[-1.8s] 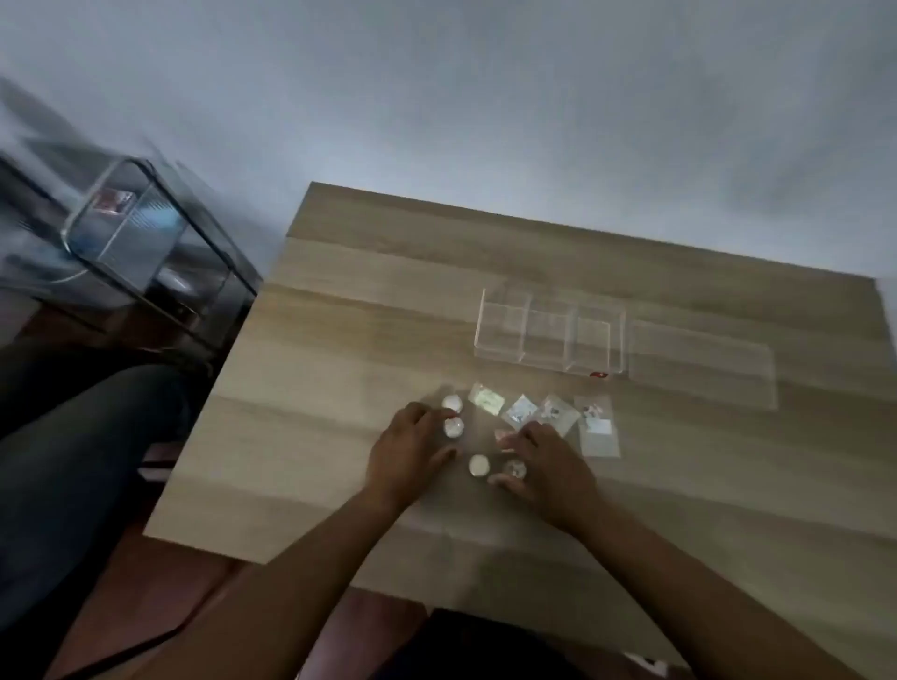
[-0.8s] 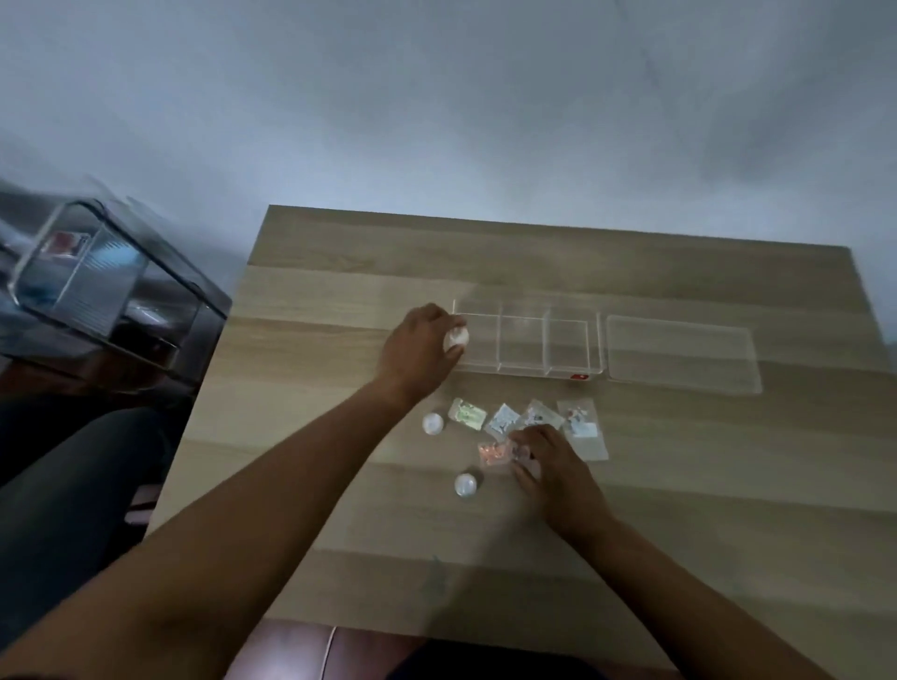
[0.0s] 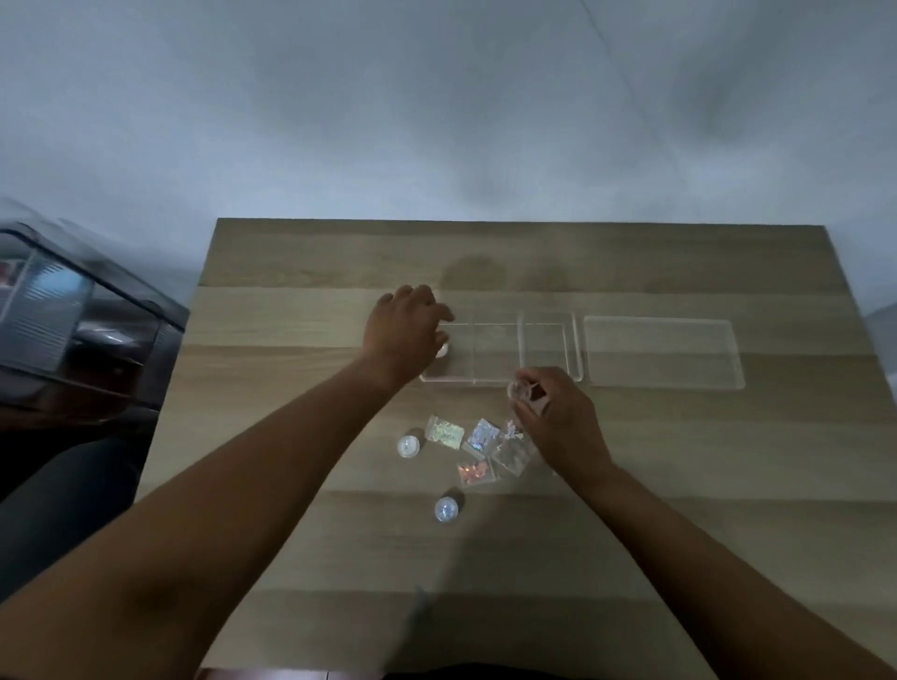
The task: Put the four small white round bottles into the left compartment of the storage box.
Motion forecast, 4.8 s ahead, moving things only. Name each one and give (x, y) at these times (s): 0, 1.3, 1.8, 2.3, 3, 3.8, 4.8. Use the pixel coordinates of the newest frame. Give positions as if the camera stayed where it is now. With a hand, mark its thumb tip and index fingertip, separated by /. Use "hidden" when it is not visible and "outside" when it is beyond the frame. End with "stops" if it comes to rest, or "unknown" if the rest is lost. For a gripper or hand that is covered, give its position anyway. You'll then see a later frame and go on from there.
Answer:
small white round bottle: (521, 391) (462, 339) stops
small white round bottle: (408, 446) (408, 446) (408, 450) (421, 370) (442, 367) stops
small white round bottle: (446, 509) (446, 509) (447, 510) (470, 486) (513, 448) (456, 353) (460, 368)
left hand: (445, 331)/(450, 312) (410, 376)/(409, 367) (411, 459)/(414, 436) (427, 381)/(423, 359) (442, 359)/(448, 353) (429, 360)/(418, 339) (423, 373)/(417, 362)
right hand: (514, 399)/(517, 379) (452, 403)/(452, 405) (445, 519)/(436, 482) (460, 499)/(464, 479) (506, 466)/(514, 448) (454, 350)/(457, 346) (505, 389)/(504, 389)

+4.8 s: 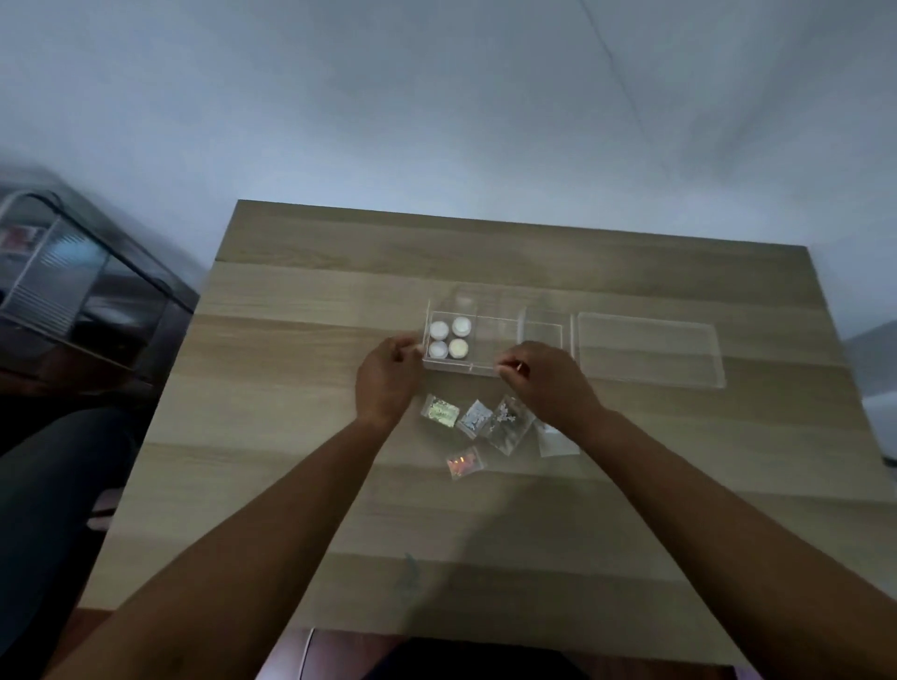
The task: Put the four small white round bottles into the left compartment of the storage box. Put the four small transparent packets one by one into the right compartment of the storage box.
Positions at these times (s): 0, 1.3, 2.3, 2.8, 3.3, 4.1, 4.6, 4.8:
small packet of yellow-green pieces: (440, 411) (423, 427) (424, 424) (469, 347) (486, 351) stops
small packet of silver-blue pieces: (475, 418) (465, 465) (464, 451) (517, 381) (559, 361) (498, 336) stops
small packet of orange pieces: (464, 463) (464, 463) (467, 460) (513, 386) (555, 365) (493, 338) (486, 338) (486, 338)
left hand: (422, 350)/(417, 341) (411, 425)/(410, 419) (413, 424)/(413, 419) (455, 339)/(462, 331) (499, 324)/(494, 322) (425, 315)/(426, 298) (429, 309)/(424, 288) (443, 297)/(444, 287)
right hand: (499, 368)/(498, 368) (474, 463)/(465, 448) (476, 450)/(474, 448) (528, 382)/(525, 376) (573, 366)/(570, 355) (501, 330)/(494, 325) (513, 325)/(503, 311) (539, 318)/(532, 316)

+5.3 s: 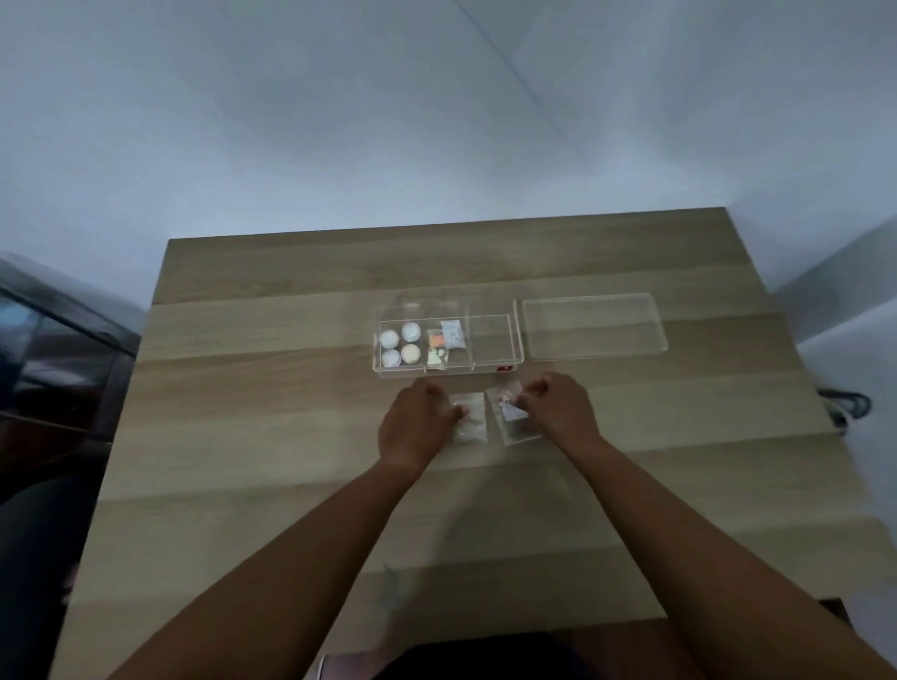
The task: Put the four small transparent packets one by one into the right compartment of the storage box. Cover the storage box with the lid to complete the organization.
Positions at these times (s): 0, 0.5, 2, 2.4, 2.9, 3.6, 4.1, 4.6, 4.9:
clear packet of small charms: (469, 416) (468, 425) (502, 342) (497, 347) hidden hidden hidden hidden hidden
clear packet with white label: (512, 412) (507, 415) (556, 407) (556, 356) (496, 328) (493, 341) stops
clear plastic box lid: (593, 327) (593, 327) (593, 327) (593, 327) (593, 327) (593, 327) (593, 327) (594, 324) (604, 298)
left hand: (467, 406)/(442, 394) (461, 425)/(448, 406) (482, 324)/(478, 322) (491, 299)/(487, 293) (365, 339)/(360, 315) (379, 325)/(377, 297) (593, 337)/(586, 302) (583, 356)/(544, 309) (589, 322)/(558, 274)
right hand: (512, 401)/(522, 400) (513, 418)/(524, 405) (570, 410)/(572, 406) (574, 359)/(575, 356) (514, 323)/(517, 322) (525, 308)/(520, 308) (653, 326)/(653, 312) (640, 351)/(660, 333) (655, 323)/(682, 315)

